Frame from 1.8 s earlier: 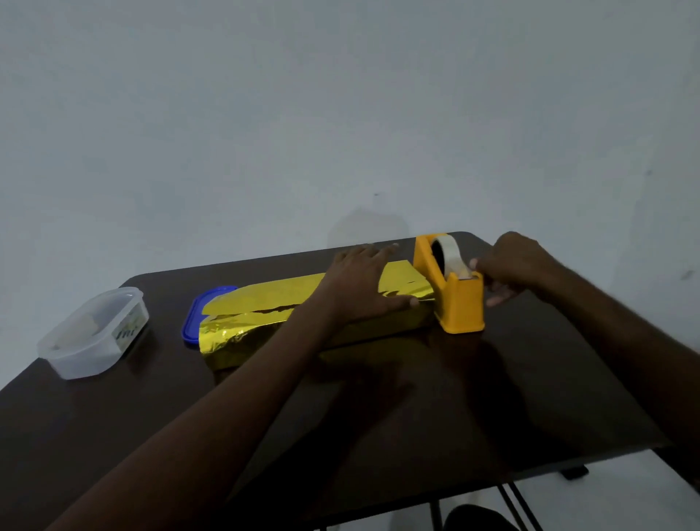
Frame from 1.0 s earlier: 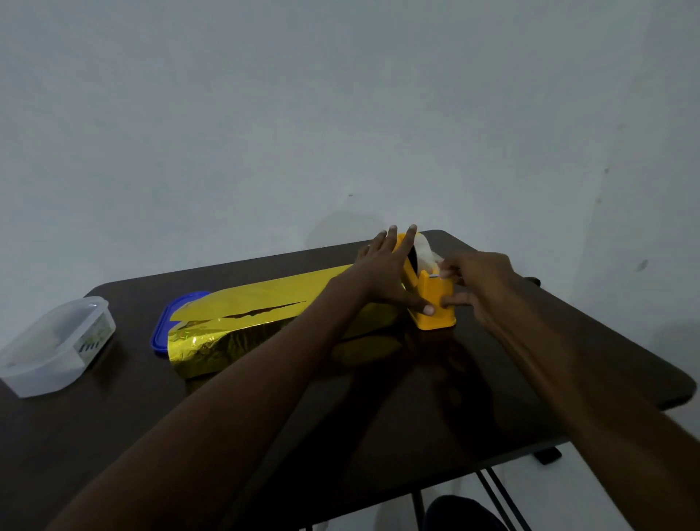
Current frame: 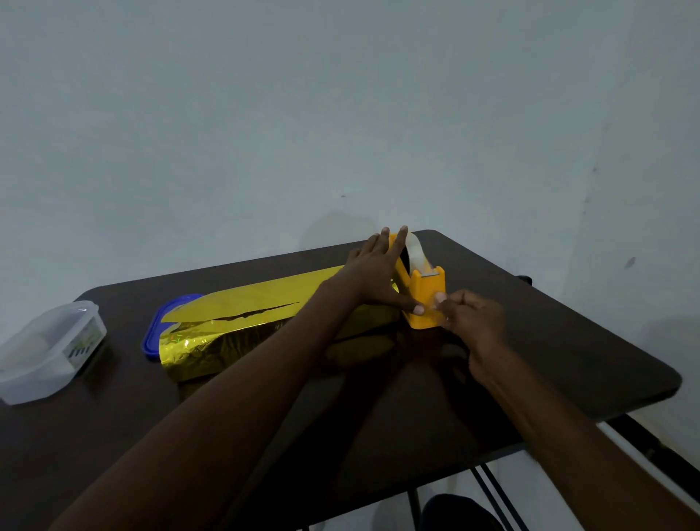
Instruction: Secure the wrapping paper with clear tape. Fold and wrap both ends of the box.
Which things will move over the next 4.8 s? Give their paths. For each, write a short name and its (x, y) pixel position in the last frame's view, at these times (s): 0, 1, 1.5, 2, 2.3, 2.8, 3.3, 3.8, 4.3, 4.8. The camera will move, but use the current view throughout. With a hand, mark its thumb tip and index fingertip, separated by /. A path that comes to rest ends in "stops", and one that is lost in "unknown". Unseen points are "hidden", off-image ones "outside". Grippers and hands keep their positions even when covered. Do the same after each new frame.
box wrapped in gold foil: (280, 316) (280, 316) (280, 316) (280, 316) (280, 316) (280, 316) (280, 316) (284, 312) (292, 322) (264, 169)
piece of clear tape: (437, 292) (299, 284) (262, 292) (256, 308) (258, 313) hidden hidden hidden hidden hidden
left hand: (420, 310)/(404, 226) (295, 331)/(268, 277) (265, 340)/(236, 286) (265, 341)/(235, 288) (263, 340)/(235, 288) (262, 340)/(237, 289) (262, 342)/(237, 289) (300, 281)/(280, 277) (285, 276)/(266, 295) (257, 197)/(228, 159)
right hand: (437, 293)/(438, 307) (290, 277)/(299, 290) (253, 288)/(277, 294) (250, 304)/(270, 303) (249, 309)/(283, 293) (279, 288)/(292, 275) (289, 319)/(283, 295) (310, 315)/(309, 309) (323, 268)/(330, 290) (290, 192)/(303, 145)

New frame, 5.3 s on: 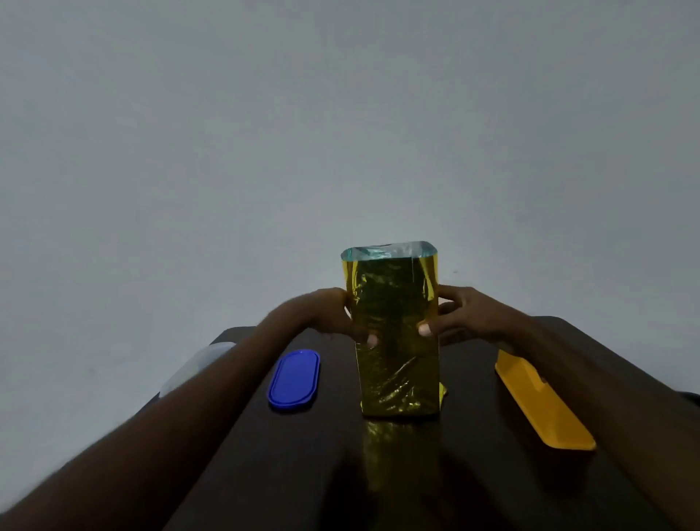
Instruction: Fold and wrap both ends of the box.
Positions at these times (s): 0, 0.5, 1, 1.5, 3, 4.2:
left hand: (374, 344)/(366, 319) (444, 278)/(424, 273) (440, 261)/(427, 266) (456, 254)/(425, 263) (359, 254)/(371, 247) (372, 285)/(370, 282)
right hand: (422, 334)/(413, 301) (425, 334)/(415, 304) (426, 335)/(415, 301) (426, 328)/(418, 295) (430, 334)/(418, 300) (402, 296)/(413, 218)

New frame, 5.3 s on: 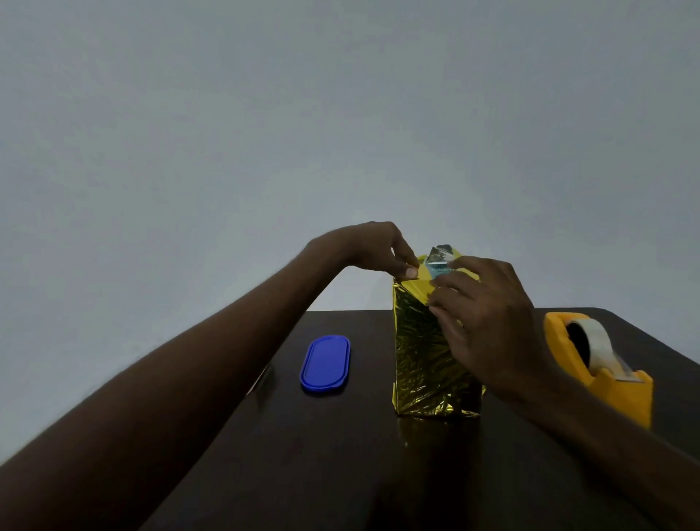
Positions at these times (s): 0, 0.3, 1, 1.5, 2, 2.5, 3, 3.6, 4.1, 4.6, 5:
box wrapped in gold foil: (436, 337) (437, 337) (439, 340) (449, 343) (461, 342) (465, 345) (463, 343) stops
piece of clear tape: hidden hidden hidden hidden hidden (639, 379) (637, 392) (596, 326) (456, 247) (447, 266) hidden
left hand: (414, 272)/(417, 264) (426, 267)/(421, 265) (423, 279)/(419, 269) (435, 277)/(433, 266) (447, 275)/(445, 266) (468, 281)/(451, 268) (452, 278)/(446, 270) (450, 280)/(446, 271) (449, 280)/(443, 269) (447, 279)/(438, 276) (446, 278)/(442, 269)
right hand: (437, 301)/(438, 295) (439, 306)/(437, 300) (512, 282)/(504, 281) (625, 366)/(644, 351) (617, 346)/(630, 351) (649, 386)/(662, 394) (635, 394)/(644, 407) (595, 321)/(586, 333) (452, 244)/(455, 246) (447, 267)/(461, 259) (450, 217)/(486, 210)

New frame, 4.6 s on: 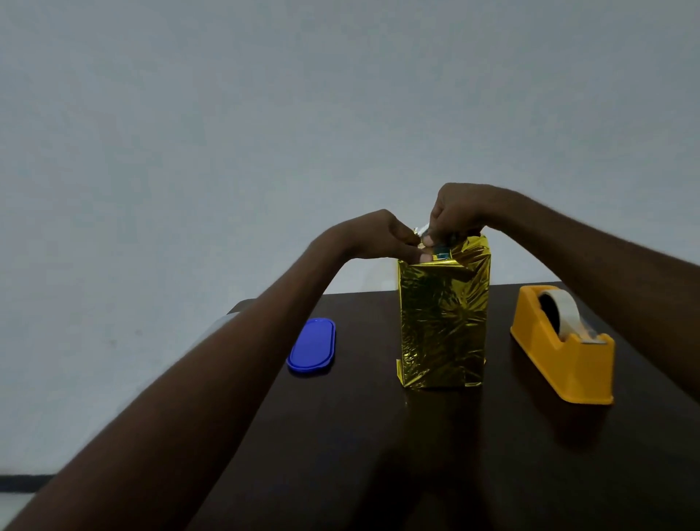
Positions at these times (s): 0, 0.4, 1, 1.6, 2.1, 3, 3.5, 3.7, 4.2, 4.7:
left hand: (427, 256)/(418, 254) (425, 255)/(422, 247) (425, 255)/(421, 250) (425, 256)/(419, 249) (430, 260)/(422, 257) (432, 215)/(408, 248) (403, 241)/(417, 217) (416, 258)/(426, 228) (432, 243)/(422, 228) (428, 246)/(430, 234)
right hand: (427, 245)/(440, 237) (429, 195)/(463, 188) (428, 243)/(449, 256) (434, 245)/(451, 254) (426, 235)/(443, 243) (458, 216)/(444, 215) (422, 280)/(441, 250) (450, 275)/(452, 254) (477, 266)/(464, 251) (478, 223)/(467, 243)

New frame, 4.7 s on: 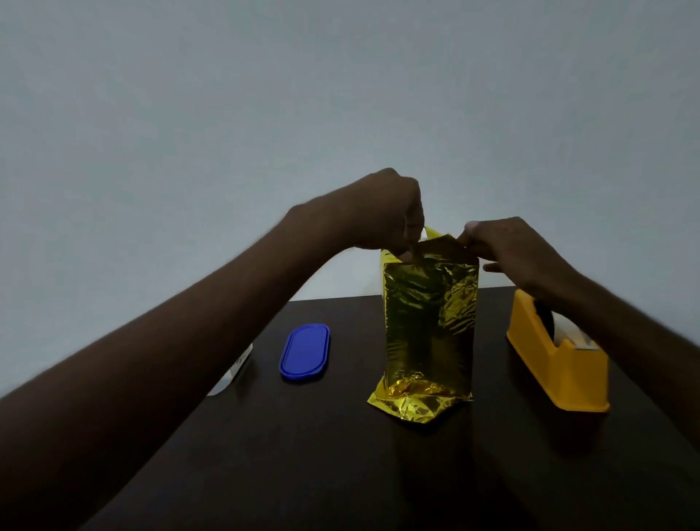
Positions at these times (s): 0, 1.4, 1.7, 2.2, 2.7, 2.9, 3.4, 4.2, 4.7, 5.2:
piece of clear tape: hidden hidden hidden hidden hidden hidden hidden hidden (594, 353) (580, 368)
left hand: (413, 251)/(415, 239) (403, 256)/(403, 251) (404, 254)/(407, 248) (408, 263)/(410, 252) (413, 265)/(412, 249) (411, 266)/(411, 250) (413, 266)/(413, 251) stops
right hand: (465, 227)/(454, 248) (444, 259)/(445, 261) (446, 260)/(443, 259) (450, 262)/(441, 257) (453, 256)/(441, 255) (482, 242)/(462, 239) (561, 327)/(578, 310) (583, 319)/(590, 319) (596, 358)/(599, 362) (576, 376)/(577, 385)

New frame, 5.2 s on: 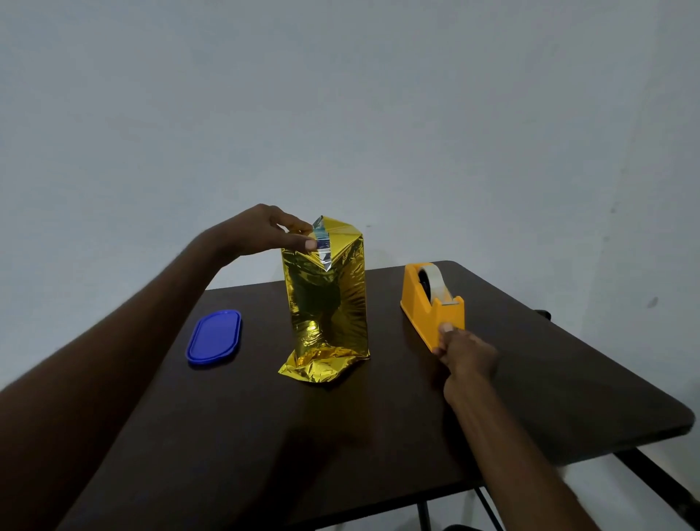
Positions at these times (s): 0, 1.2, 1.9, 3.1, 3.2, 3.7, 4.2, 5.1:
box wrapped in gold foil: (326, 299) (337, 296) (340, 297) (349, 299) (349, 301) (345, 292) (345, 288) (343, 286)
piece of clear tape: (446, 320) (320, 232) (329, 230) hidden hidden hidden hidden hidden
left hand: (313, 240)/(317, 227) (322, 242)/(323, 234) (325, 242)/(326, 231) (290, 215)/(312, 209) (284, 211)/(307, 205) (330, 233)/(325, 228) (347, 206)/(341, 209) (341, 204)/(346, 191)
right hand: (444, 326)/(445, 333) (314, 229)/(341, 220) (324, 229)/(340, 233) (328, 254)/(352, 235) (317, 267)/(351, 234) (363, 261)/(358, 229) (362, 258)/(362, 210) (371, 247)/(354, 220)

